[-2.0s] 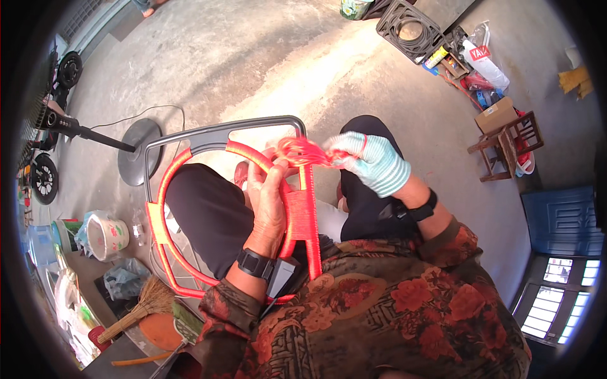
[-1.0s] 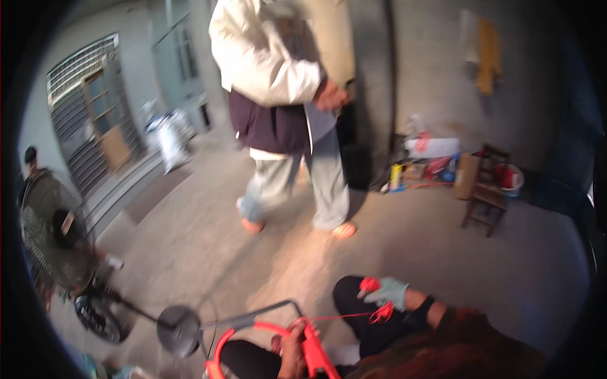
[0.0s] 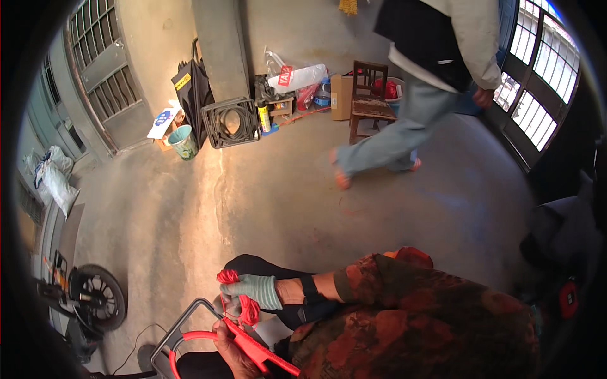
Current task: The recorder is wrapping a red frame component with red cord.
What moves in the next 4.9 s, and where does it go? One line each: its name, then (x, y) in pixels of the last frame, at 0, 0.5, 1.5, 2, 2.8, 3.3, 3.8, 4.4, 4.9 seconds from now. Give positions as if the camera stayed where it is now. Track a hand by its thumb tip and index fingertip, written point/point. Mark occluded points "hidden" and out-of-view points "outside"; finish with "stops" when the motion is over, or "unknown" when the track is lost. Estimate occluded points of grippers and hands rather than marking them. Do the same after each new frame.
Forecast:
black frame wrapped in red cord: (211, 346) (216, 354) (216, 354) (214, 350) (212, 350) (214, 351) (213, 352) (220, 363) (212, 357)
bundle of red cord: (239, 294) (244, 298) (244, 299) (243, 300) (243, 298) (243, 297) (244, 297) (249, 289) (251, 302)
right hand: (223, 292)/(228, 302) (226, 293)/(235, 301) (225, 295)/(233, 303) (223, 294)/(232, 304) (223, 294)/(233, 304) (223, 293)/(232, 302) (224, 293)/(233, 303) (228, 277)/(242, 285) (229, 296)/(238, 303)

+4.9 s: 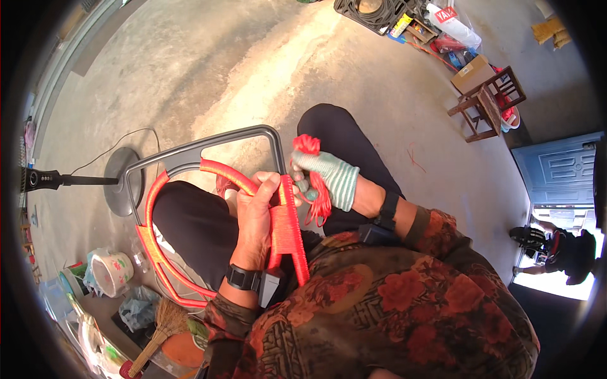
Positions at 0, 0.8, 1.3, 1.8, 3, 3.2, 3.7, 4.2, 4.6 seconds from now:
black frame wrapped in red cord: (216, 216) (262, 175) (345, 153) (430, 144) (346, 151) (333, 155) (354, 149) (344, 154) (355, 156)
bundle of red cord: (314, 177) (447, 171) (439, 166) (426, 170) (419, 165) (419, 164) (419, 162) (421, 158) (426, 160)
left hand: (276, 175)/(277, 180) (318, 169)/(315, 173) (362, 165)/(353, 169) (421, 206)/(413, 193) (347, 163)/(337, 130) (333, 158)/(322, 134) (359, 165)/(353, 154) (339, 160)/(334, 162) (352, 162)/(346, 161)
right hand: (295, 153)/(296, 168) (437, 158)/(434, 159) (435, 163)/(437, 161) (424, 170)/(427, 168) (417, 171)/(422, 165) (416, 170)/(421, 162) (415, 167)/(420, 166) (418, 166)/(421, 165) (423, 166)/(426, 165)

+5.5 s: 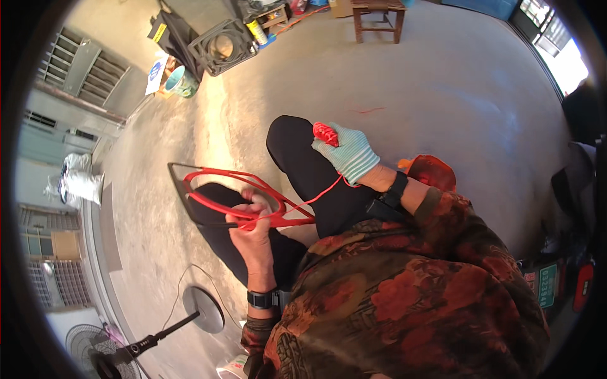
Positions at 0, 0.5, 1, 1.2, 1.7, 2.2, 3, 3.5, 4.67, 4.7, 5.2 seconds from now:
black frame wrapped in red cord: (237, 197) (254, 179) (258, 176) (258, 181) (243, 190) (243, 190) (243, 190) (243, 190) (240, 193) (242, 192) (230, 195)
bundle of red cord: (327, 136) (336, 142) (320, 158) (310, 160) (251, 222) (191, 264) (244, 179) (293, 213) (242, 189) (241, 189) (228, 252)
left hand: (265, 210)/(248, 205) (290, 205)/(273, 196) (289, 193)/(274, 184) (288, 191)/(273, 181) (253, 233)/(242, 207) (197, 278)/(192, 253) (240, 200)/(230, 190) (226, 227)/(238, 230) (238, 205)/(232, 192) (240, 203)/(235, 191) (218, 236)/(227, 232)
right hand: (314, 144)/(324, 136) (321, 151)/(328, 141) (306, 170)/(312, 157) (301, 174)/(304, 162) (243, 229)/(228, 207) (292, 281)/(270, 280) (255, 181)/(253, 167) (288, 205)/(288, 203) (248, 187)/(244, 177) (249, 187)/(245, 178) (246, 208)/(224, 174)

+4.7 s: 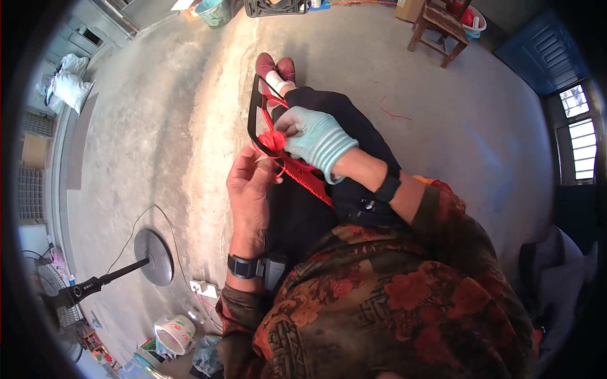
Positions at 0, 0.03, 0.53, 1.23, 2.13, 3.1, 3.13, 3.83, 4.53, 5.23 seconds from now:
bundle of red cord: (273, 142) (271, 140) (240, 216) (267, 186) (245, 154) (453, 187) (473, 198) (290, 162) (310, 170) (308, 167)
left hand: (265, 159)/(262, 141) (269, 158)/(265, 141) (236, 193)/(243, 190) (289, 189)/(277, 168) (251, 162)/(250, 151) (277, 201)/(315, 209) (271, 190)/(314, 194) (247, 228)/(262, 217) (285, 172)/(279, 156) (270, 212)/(278, 220)
right hand: (282, 142)/(280, 128) (282, 142)/(280, 130) (285, 168)/(276, 116) (338, 228)/(324, 222) (300, 144)/(289, 131) (460, 179)/(419, 170) (481, 191)/(446, 190) (287, 182)/(297, 166) (290, 180)/(289, 172) (297, 166)/(296, 165)

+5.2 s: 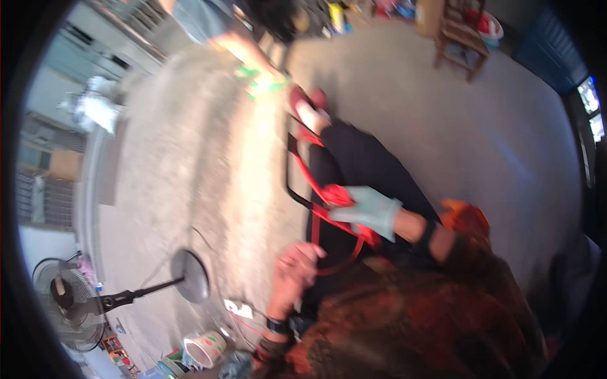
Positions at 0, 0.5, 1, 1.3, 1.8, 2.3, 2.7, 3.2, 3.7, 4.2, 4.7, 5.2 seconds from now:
bundle of red cord: (345, 207) (387, 148) (300, 207) (291, 268) (280, 338) (293, 233) (316, 223) (278, 201) (424, 193) (355, 211) (378, 181) (308, 206)
left hand: (310, 250)/(317, 256) (289, 218)/(293, 199) (295, 206)/(303, 204) (296, 260)/(298, 256) (266, 352)/(283, 339) (301, 227)/(299, 212) (324, 211)/(312, 201) (282, 207)/(281, 194) (307, 234)/(316, 229) (286, 258)/(304, 253) (267, 245)/(281, 227) (297, 199)/(304, 194)
right hand: (335, 207)/(334, 205) (375, 136)/(376, 135) (333, 190)/(332, 172) (336, 229)/(329, 183) (330, 265)/(314, 248) (364, 267)/(355, 264) (377, 280)/(370, 278) (337, 189)/(328, 178) (454, 166)/(421, 172) (336, 213)/(339, 199) (359, 156)/(354, 160) (318, 180)/(315, 171)

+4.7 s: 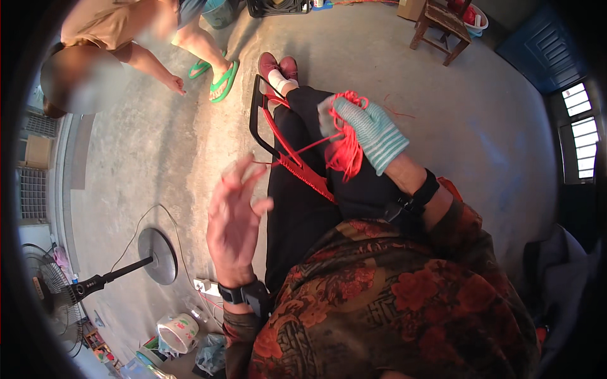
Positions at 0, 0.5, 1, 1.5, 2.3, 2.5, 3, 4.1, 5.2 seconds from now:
bundle of red cord: (347, 135) (271, 163) (222, 248) (279, 178) (271, 154) (294, 140) (359, 162) (276, 144) (202, 225)
left hand: (224, 198)/(240, 178) (260, 156)/(267, 152) (210, 238)/(217, 234) (293, 165)/(283, 158) (260, 163)/(257, 154) (260, 166)/(255, 158) (238, 191)/(258, 190) (270, 160)/(272, 146) (196, 206)/(204, 206)
right hand: (327, 107)/(321, 113) (283, 131)/(280, 125) (292, 204)/(286, 193) (324, 199)/(322, 202) (292, 151)/(286, 143) (318, 127)/(308, 120) (338, 126)/(316, 142) (276, 133)/(278, 121) (328, 213)/(320, 212)

